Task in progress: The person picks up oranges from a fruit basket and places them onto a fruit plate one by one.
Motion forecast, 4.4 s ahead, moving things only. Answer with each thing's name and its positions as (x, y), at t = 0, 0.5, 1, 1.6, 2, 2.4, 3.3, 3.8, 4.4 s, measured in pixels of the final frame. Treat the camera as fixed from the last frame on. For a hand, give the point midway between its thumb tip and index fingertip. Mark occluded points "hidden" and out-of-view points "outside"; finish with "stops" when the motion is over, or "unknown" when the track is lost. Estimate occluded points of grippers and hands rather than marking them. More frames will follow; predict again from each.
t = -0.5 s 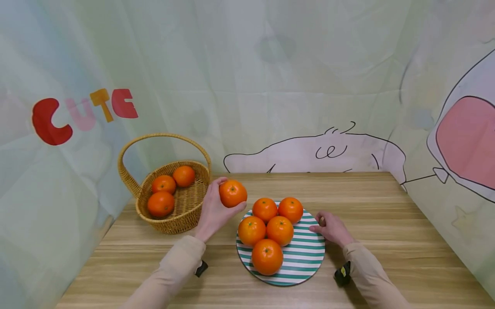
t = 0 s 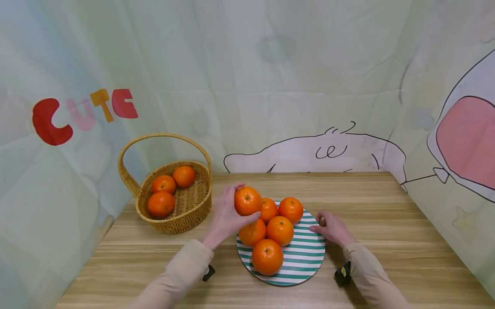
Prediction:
orange: (247, 201) (264, 211) (278, 219) (288, 231) (295, 238) (298, 244) (301, 253) stops
left hand: (243, 197) (260, 207) (273, 215) (283, 226) (290, 235) (293, 241) (297, 251) (297, 254) (296, 255)

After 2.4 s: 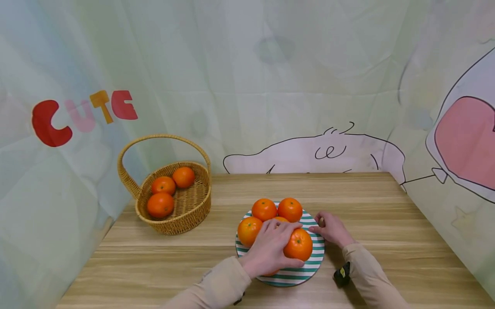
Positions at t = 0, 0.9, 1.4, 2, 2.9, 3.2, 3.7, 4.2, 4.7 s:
orange: (297, 245) (300, 254) stops
left hand: (293, 242) (297, 251) (296, 254) (295, 255) (295, 256) (295, 255) (295, 255) (295, 254) (247, 202)

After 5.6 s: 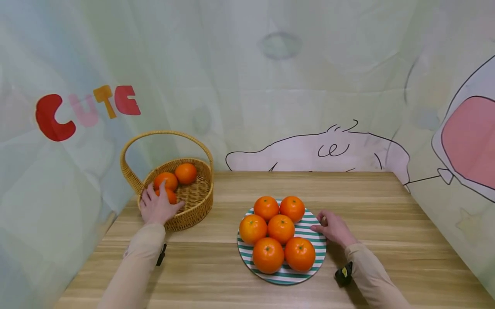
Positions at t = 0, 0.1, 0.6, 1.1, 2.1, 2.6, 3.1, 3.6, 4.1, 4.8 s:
orange: (164, 200) (164, 200) (164, 200) (163, 200) (170, 201) (173, 195) (183, 187) (198, 186) (214, 186) (253, 191)
left hand: (167, 190) (166, 191) (167, 193) (166, 193) (171, 194) (170, 188) (177, 184) (193, 183) (208, 184) (247, 190)

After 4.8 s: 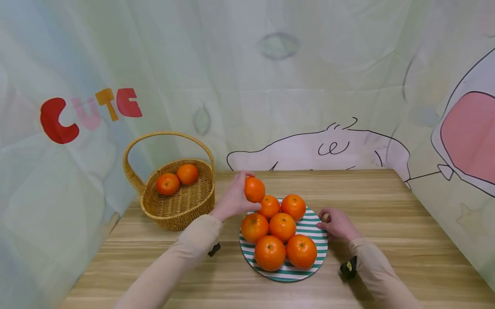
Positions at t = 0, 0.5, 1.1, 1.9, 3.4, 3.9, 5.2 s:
orange: (254, 189) (286, 195) (305, 210) (314, 221) (314, 225) (314, 225) (310, 226)
left hand: (248, 189) (280, 195) (298, 209) (306, 220) (310, 222) (308, 222) (261, 181)

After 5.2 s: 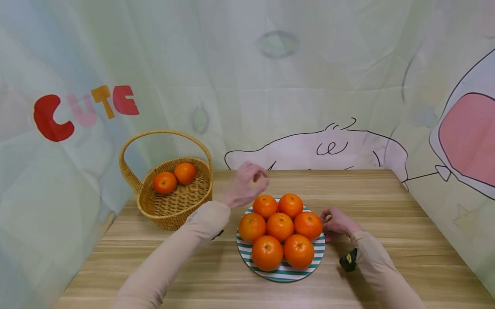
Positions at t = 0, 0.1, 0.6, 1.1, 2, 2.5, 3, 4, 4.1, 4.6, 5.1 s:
orange: (165, 183) (165, 183) (165, 183) (165, 183) (164, 181) (164, 185) (165, 192) (168, 196) (171, 195) (174, 191) (181, 187)
left hand: (259, 180) (235, 175) (181, 173) (172, 179) (173, 184) (172, 186) (164, 186) (168, 193) (170, 191) (172, 191) (178, 186)

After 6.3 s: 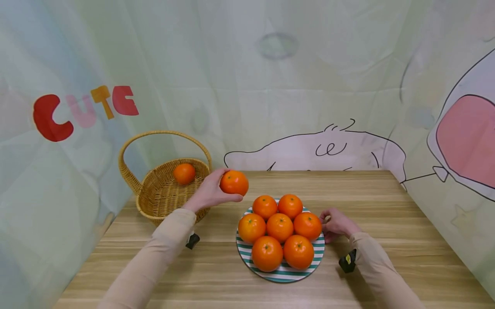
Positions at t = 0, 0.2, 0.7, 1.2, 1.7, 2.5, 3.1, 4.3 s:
orange: (234, 184) (241, 184) (255, 187) (265, 191) (273, 194) (279, 197) stops
left hand: (229, 183) (235, 183) (248, 186) (259, 189) (266, 192) (272, 195) stops

